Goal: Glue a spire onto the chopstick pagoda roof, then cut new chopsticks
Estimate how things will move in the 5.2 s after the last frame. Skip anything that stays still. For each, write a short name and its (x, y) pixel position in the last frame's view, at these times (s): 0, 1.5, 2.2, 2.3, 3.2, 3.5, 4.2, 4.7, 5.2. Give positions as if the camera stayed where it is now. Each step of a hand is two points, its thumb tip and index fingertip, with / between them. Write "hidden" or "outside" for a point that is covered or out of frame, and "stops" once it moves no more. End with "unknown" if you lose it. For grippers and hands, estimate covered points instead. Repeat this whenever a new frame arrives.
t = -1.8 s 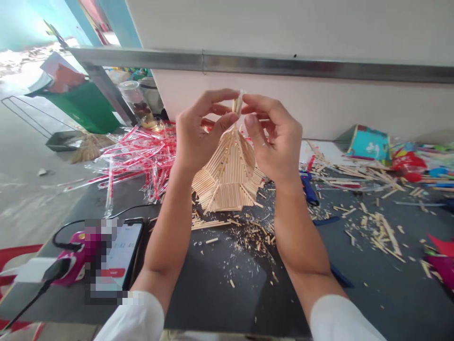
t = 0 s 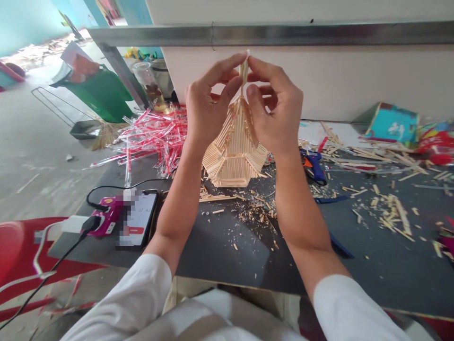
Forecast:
left hand: (241, 81)/(248, 55) (239, 82)/(245, 56) (238, 83)/(242, 53) (237, 83)/(240, 54) (239, 85)/(239, 63) stops
right hand: (250, 85)/(243, 59) (261, 83)/(246, 59) (255, 86)/(245, 61) (253, 87)/(245, 66) (250, 86)/(246, 66) (250, 86)/(246, 66) (252, 85)/(249, 65) (254, 85)/(249, 53) (257, 86)/(247, 55)

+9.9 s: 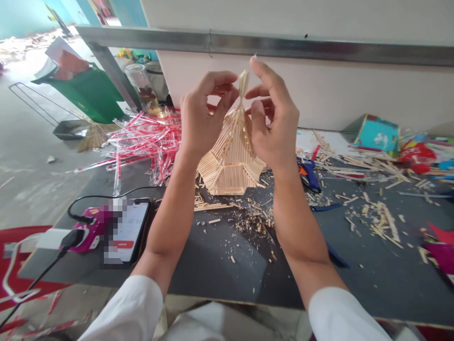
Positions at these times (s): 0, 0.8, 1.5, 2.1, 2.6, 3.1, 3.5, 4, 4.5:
right hand: (257, 101)/(248, 61) (253, 104)/(242, 65) (254, 104)/(245, 59) (254, 104)/(244, 63) (256, 104)/(243, 56) (252, 105)/(245, 62) (254, 110)/(242, 64) (251, 104)/(251, 55) (249, 106)/(244, 64)

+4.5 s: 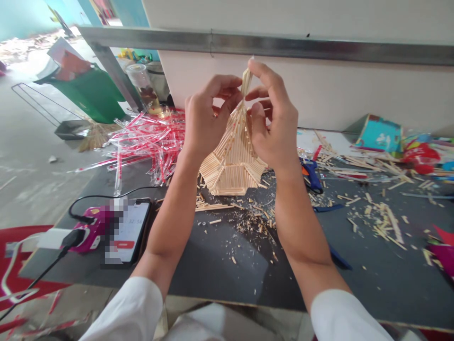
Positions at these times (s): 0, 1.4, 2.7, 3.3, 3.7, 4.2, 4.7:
right hand: (251, 105)/(247, 63) (256, 105)/(249, 60) (261, 108)/(251, 60) (258, 105)/(247, 66) (261, 103)/(249, 62) (258, 105)/(245, 66) (254, 105)/(251, 58)

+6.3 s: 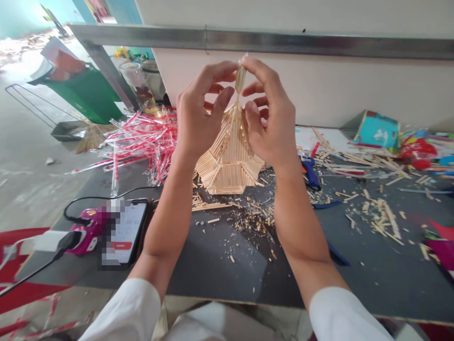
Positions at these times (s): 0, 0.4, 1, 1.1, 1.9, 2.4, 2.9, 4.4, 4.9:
left hand: (231, 92)/(238, 67) (232, 91)/(231, 69) (234, 91)/(232, 73) (233, 91)/(233, 73) (218, 98)/(222, 82) (207, 117)/(213, 94) (197, 112)/(198, 91) (204, 113)/(199, 95) (202, 114)/(200, 96)

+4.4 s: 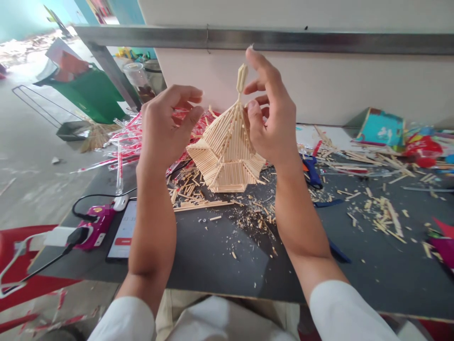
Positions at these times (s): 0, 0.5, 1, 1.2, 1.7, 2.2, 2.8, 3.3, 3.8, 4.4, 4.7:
left hand: (207, 112)/(202, 95) (205, 113)/(203, 96) (208, 111)/(204, 97) (209, 111)/(206, 97) (207, 111)/(203, 91) (207, 112)/(204, 87) (206, 112)/(203, 87) (206, 113)/(209, 92) (208, 116)/(214, 95) stops
right hand: (252, 103)/(246, 55) (253, 103)/(243, 59) (252, 102)/(246, 54) (248, 103)/(242, 59) (248, 102)/(245, 56) (251, 105)/(250, 45) (249, 101)/(253, 49) (251, 101)/(250, 48) (245, 105)/(244, 58) stops

